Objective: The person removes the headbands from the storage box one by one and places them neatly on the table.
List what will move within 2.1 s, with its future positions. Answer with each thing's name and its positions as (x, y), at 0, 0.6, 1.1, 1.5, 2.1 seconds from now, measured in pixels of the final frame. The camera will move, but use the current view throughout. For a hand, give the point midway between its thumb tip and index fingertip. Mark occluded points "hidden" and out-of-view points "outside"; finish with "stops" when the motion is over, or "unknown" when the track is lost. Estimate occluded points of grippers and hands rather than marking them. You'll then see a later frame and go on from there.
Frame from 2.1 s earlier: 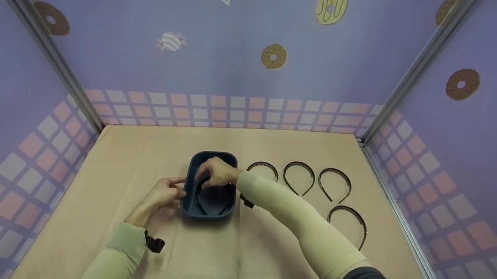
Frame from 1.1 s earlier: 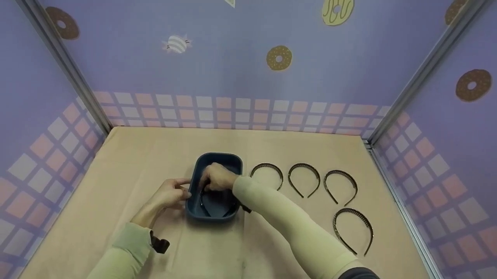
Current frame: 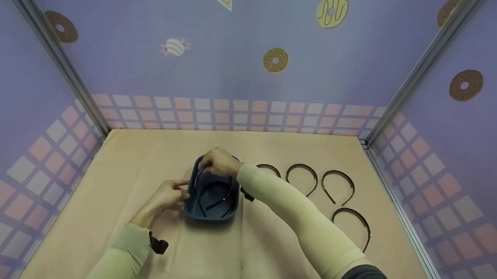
black headband with small studs: (216, 188) (220, 184) (236, 183) (261, 187) (286, 200)
right hand: (199, 169) (205, 166) (218, 167) (243, 170) (266, 184)

